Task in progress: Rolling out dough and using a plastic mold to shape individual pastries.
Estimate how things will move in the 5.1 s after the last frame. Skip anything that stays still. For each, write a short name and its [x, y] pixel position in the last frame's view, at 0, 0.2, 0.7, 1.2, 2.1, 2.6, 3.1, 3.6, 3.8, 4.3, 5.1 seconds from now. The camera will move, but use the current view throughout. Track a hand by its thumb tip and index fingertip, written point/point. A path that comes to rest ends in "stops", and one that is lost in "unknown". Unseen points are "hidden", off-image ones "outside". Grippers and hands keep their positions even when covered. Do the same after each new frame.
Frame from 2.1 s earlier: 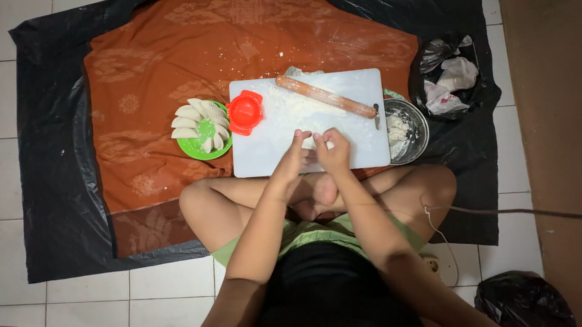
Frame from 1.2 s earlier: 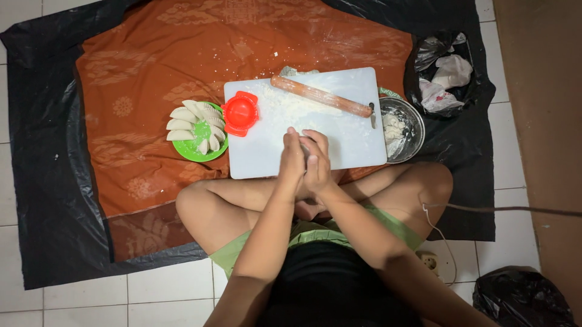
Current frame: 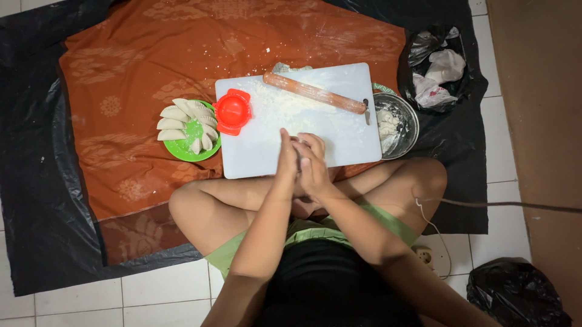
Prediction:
piece of white dough: [305, 147] [303, 149] [287, 133] hidden hidden hidden hidden hidden [310, 134] [314, 132] [303, 145]
left hand: [281, 129]/[298, 139] [285, 126]/[304, 135] [261, 132]/[272, 137] [260, 136]/[270, 139] [259, 141]/[265, 143] [264, 140]/[270, 141] [268, 141]/[271, 143] [272, 142]/[275, 145] [278, 142]/[278, 141] [315, 134]/[317, 121] [277, 117]/[288, 128]
right hand: [307, 158]/[291, 142] [308, 137]/[310, 152] [281, 131]/[286, 125] [304, 136]/[300, 125] [283, 149]/[275, 143] [313, 120]/[309, 111] [306, 144]/[299, 136] [297, 140]/[298, 134] [315, 127]/[309, 125] [332, 122]/[313, 120] [312, 135]/[295, 139]

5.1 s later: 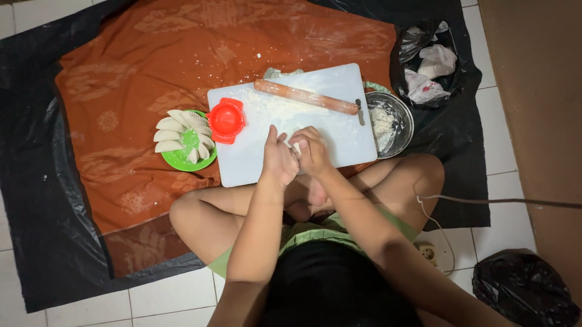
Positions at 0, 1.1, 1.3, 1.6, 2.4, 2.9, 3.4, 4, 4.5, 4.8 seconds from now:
piece of white dough: [296, 148] [295, 148] [295, 148] [316, 136] [298, 138] [287, 139] hidden hidden hidden hidden
left hand: [270, 122]/[281, 133] [271, 122]/[280, 130] [270, 119]/[283, 126] [281, 130]/[287, 124] [275, 125]/[289, 132] [254, 138]/[269, 141] [263, 139]/[276, 143] [252, 143]/[264, 145] [262, 146]/[272, 148] [262, 145]/[267, 144]
right hand: [305, 138]/[288, 142] [305, 150]/[285, 137] [301, 136]/[289, 146] [303, 128]/[309, 140] [299, 148]/[286, 143] [281, 139]/[286, 134] [284, 145]/[282, 126] [294, 129]/[289, 116] [283, 151]/[284, 125] [281, 144]/[284, 118]

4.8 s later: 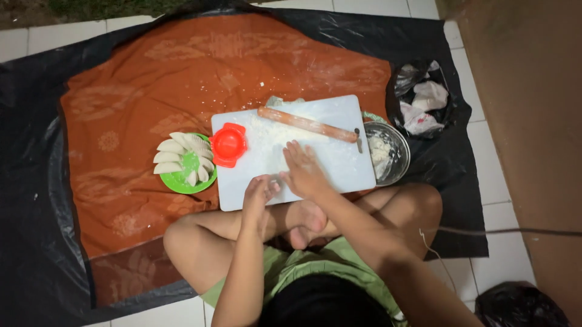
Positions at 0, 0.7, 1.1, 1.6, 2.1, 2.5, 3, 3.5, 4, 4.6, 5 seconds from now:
wooden rolling pin: [307, 124] [307, 124] [307, 121] [306, 162] [305, 158] [301, 145] [304, 145] [307, 158] [308, 165] [311, 155] [312, 157]
left hand: [264, 171]/[269, 171] [258, 175]/[258, 172] [263, 174]/[262, 170] [289, 151]/[274, 139] [290, 149]/[271, 132] [278, 124]/[260, 109] [291, 125]/[272, 108] [298, 152]/[277, 133] [300, 170]/[280, 152] [301, 156]/[282, 136] [305, 182]/[302, 171]
right hand: [282, 171]/[286, 146] [290, 173]/[291, 151] [323, 144]/[331, 122] [321, 169]/[319, 157] [319, 149]/[319, 134] [312, 122]/[312, 109] [320, 121]/[322, 109] [323, 151]/[321, 134] [324, 167]/[325, 147] [326, 150]/[328, 133] [340, 172]/[338, 156]

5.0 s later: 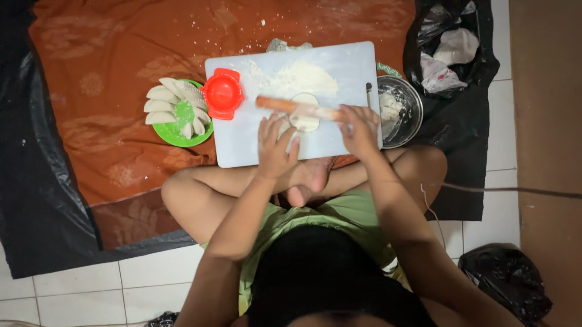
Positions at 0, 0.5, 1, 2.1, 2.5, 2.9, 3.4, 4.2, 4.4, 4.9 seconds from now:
piece of white dough: [305, 112] [311, 109] [303, 128] [303, 128] [303, 128] [303, 128] [303, 128] [312, 116] [312, 116] [304, 119]
wooden rolling pin: [310, 110] [359, 75] [311, 144] [306, 129] [305, 116] [305, 116] [311, 136] [356, 89] [360, 84] [314, 136]
left hand: [300, 139]/[297, 127] [307, 113]/[305, 112] [294, 131]/[281, 114] [292, 120]/[271, 97] [290, 96]/[270, 73] [296, 98]/[275, 72] [302, 150]/[286, 125] [307, 125]/[303, 125] [288, 112]/[296, 114] [297, 129]/[279, 108]
right hand: [340, 127]/[340, 108] [357, 125]/[366, 107] [340, 147]/[332, 137] [322, 119]/[327, 94] [321, 94]/[327, 72] [322, 93]/[327, 71] [330, 141]/[331, 120] [370, 122]/[384, 108] [375, 117]/[389, 104] [328, 140]/[326, 124]

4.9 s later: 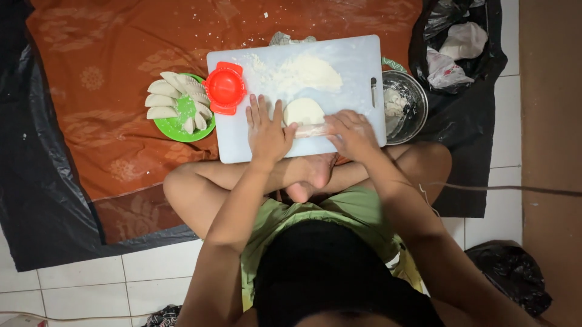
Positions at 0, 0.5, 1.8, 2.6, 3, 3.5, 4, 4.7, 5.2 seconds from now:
piece of white dough: [304, 116] [304, 116] [304, 116] [305, 103] [303, 115] stops
wooden rolling pin: [313, 131] [306, 116] [311, 120] [368, 81] [361, 85] [302, 128] [300, 128] [305, 129] [328, 98]
left hand: [296, 124]/[279, 103] [287, 101]/[268, 78] [295, 113]/[278, 92] [312, 119]/[310, 116] [283, 119]/[279, 108] [285, 111]/[264, 91] [282, 121]/[264, 101] [283, 125]/[273, 104] [293, 121]/[279, 98]
right hand: [327, 136]/[326, 119] [321, 100]/[327, 74] [331, 114]/[334, 93] [382, 119]/[397, 106] [379, 122]/[393, 109] [315, 120]/[317, 101] [316, 125]/[319, 104] [321, 126]/[323, 108] [353, 123]/[359, 109]

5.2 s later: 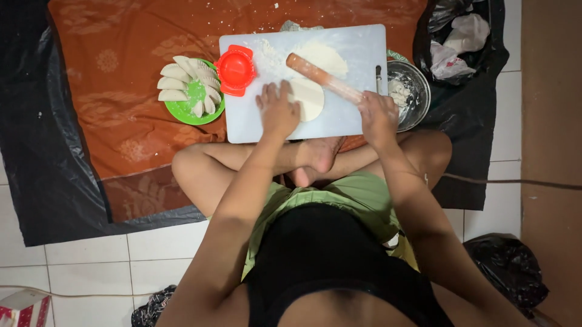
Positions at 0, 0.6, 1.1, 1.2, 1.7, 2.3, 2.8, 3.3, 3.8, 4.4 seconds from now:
wooden rolling pin: [333, 83] [352, 69] [325, 105] [314, 118] [303, 91] [326, 104] [350, 82] [337, 86] [313, 117] [311, 128]
left hand: [298, 106]/[285, 83] [297, 92]/[295, 92] [292, 104]/[283, 90] [294, 103]/[283, 89] [285, 51]/[272, 37] [260, 109]/[250, 96] [300, 96]/[292, 95] [317, 121]/[302, 97] [301, 102]/[275, 75] [286, 125]/[276, 104]
right hand: [357, 108]/[363, 95] [371, 108]/[379, 95] [350, 119]/[353, 107] [331, 123]/[329, 121] [319, 64]/[319, 43] [355, 119]/[354, 109] [371, 111]/[382, 96] [363, 116]/[370, 102] [325, 103]/[328, 83] [326, 137]/[330, 118]

